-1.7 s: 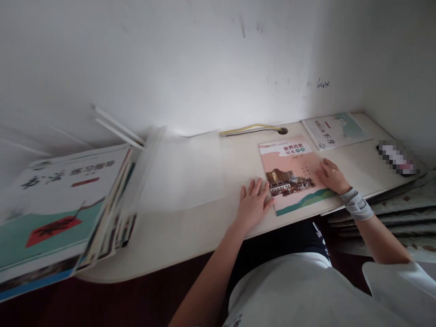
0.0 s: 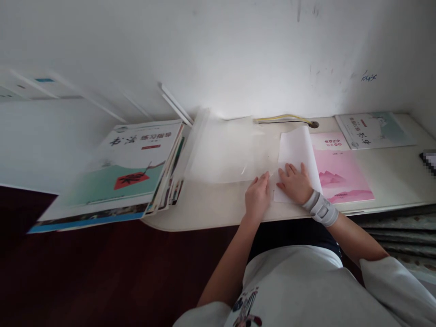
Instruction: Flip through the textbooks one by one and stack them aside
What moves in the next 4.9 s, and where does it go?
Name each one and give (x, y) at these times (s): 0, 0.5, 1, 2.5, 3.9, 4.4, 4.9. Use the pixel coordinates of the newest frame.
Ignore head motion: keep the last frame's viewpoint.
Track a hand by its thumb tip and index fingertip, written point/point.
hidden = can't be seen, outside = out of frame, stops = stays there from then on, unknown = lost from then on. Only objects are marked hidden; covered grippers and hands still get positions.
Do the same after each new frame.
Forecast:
pink history textbook: (319, 167) (319, 168) (318, 172) (315, 174) (313, 176) (311, 176) (309, 177)
left hand: (266, 182)/(269, 172) (284, 201)/(281, 188) (284, 202)/(284, 198) (288, 203)/(286, 197) (299, 212)/(306, 199) (297, 211)/(303, 199) (292, 213)/(300, 200)
right hand: (278, 182)/(279, 170) (282, 188)/(277, 178) (295, 161)/(295, 150) (294, 139)/(295, 128) (289, 160)/(290, 143) (289, 157)/(291, 141) (287, 162)/(288, 146)

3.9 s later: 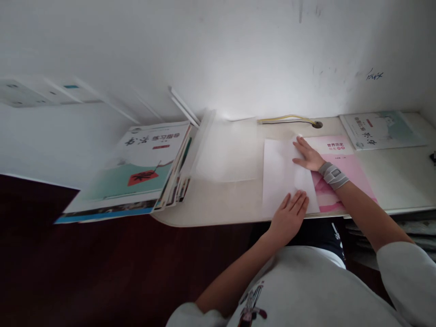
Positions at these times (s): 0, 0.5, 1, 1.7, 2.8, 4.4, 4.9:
pink history textbook: (315, 176) (313, 176) (311, 177) (309, 176) (308, 177) (325, 171) (342, 172)
left hand: (300, 212)/(307, 200) (298, 211)/(304, 199) (293, 213)/(301, 200) (289, 214)/(297, 200) (288, 214)/(294, 201) unknown
right hand: (292, 160)/(292, 143) (291, 157)/(293, 141) (289, 163)/(290, 146) (288, 166)/(289, 148) (286, 164)/(291, 148) (315, 205)/(311, 186) (356, 205)/(362, 183)

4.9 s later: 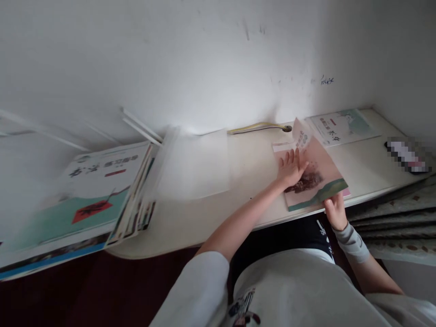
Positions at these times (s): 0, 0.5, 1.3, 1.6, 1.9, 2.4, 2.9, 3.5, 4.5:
pink history textbook: (312, 171) (308, 173) (298, 173) (299, 173) (299, 170) (291, 182) (285, 175) (283, 175) (281, 175)
left hand: (306, 160)/(295, 147) (300, 172)/(289, 160) (264, 164)/(262, 164) (266, 153)/(263, 156) (265, 141)/(265, 141) (259, 150)/(260, 146) (282, 178)/(276, 164) (277, 163)/(274, 154) (245, 154)/(241, 148)
right hand: (326, 199)/(330, 178) (333, 179)/(329, 177) (331, 153)/(330, 151) (328, 150)/(330, 146) (332, 146)/(333, 143) (319, 152)/(317, 152) (302, 145)/(303, 134) (279, 161)/(280, 152) (286, 153)/(284, 147)

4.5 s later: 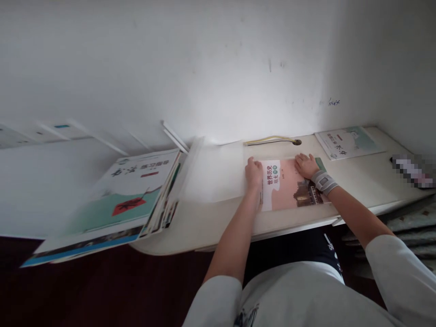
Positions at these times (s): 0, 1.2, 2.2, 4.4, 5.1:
pink history textbook: (290, 183) (295, 182) (294, 183) (350, 141) (348, 141)
left hand: (259, 163)/(255, 158) (263, 161)/(260, 161) (274, 165)/(268, 158) (271, 180)/(262, 168) (256, 176)/(258, 185)
right hand: (296, 163)/(294, 158) (318, 152)/(320, 159) (305, 161)/(306, 155) (350, 159)/(350, 155) (300, 191)/(302, 175)

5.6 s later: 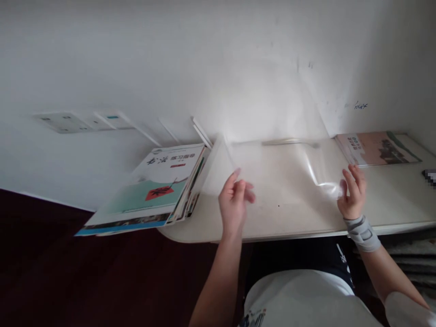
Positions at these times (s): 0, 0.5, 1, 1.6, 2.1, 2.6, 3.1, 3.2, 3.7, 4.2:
white and green calligraphy textbook: (155, 185) (155, 185) (153, 186) (147, 175) (255, 132) (269, 182) stops
clear plastic book cover: (283, 141) (295, 184) (300, 185) stops
left hand: (246, 183)/(241, 171) (245, 204)/(242, 196) (190, 186)/(180, 177) (142, 182)/(144, 178) (209, 174)/(214, 174) (247, 190)/(248, 192) (248, 197)/(243, 193) (248, 196)/(243, 193) stops
right hand: (341, 185)/(340, 170) (336, 206)/(332, 195) (337, 211)/(338, 194) (338, 212)/(337, 195) (336, 208)/(336, 196) stops

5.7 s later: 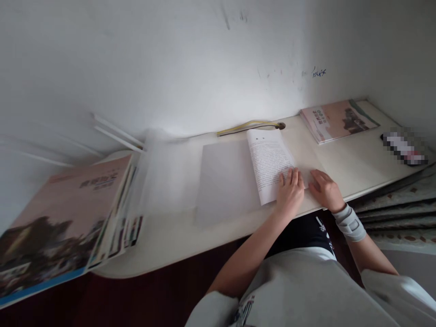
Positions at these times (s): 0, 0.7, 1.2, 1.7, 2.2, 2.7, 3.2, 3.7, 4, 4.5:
left hand: (299, 185)/(301, 174) (296, 186)/(296, 177) (286, 189)/(288, 180) (290, 190)/(295, 180) (288, 192)/(293, 182) (298, 186)/(304, 174) (304, 191)/(303, 185) (297, 193)/(298, 186) (302, 193)/(304, 184) (294, 197)/(301, 187)
right hand: (311, 183)/(308, 172) (305, 181)/(306, 169) (302, 182)/(307, 170) (310, 177)/(308, 180) (317, 175)/(316, 179) (311, 180)/(310, 174) (306, 182)/(304, 176) (305, 184)/(303, 175) (307, 182)/(304, 174) (311, 181)/(307, 172)

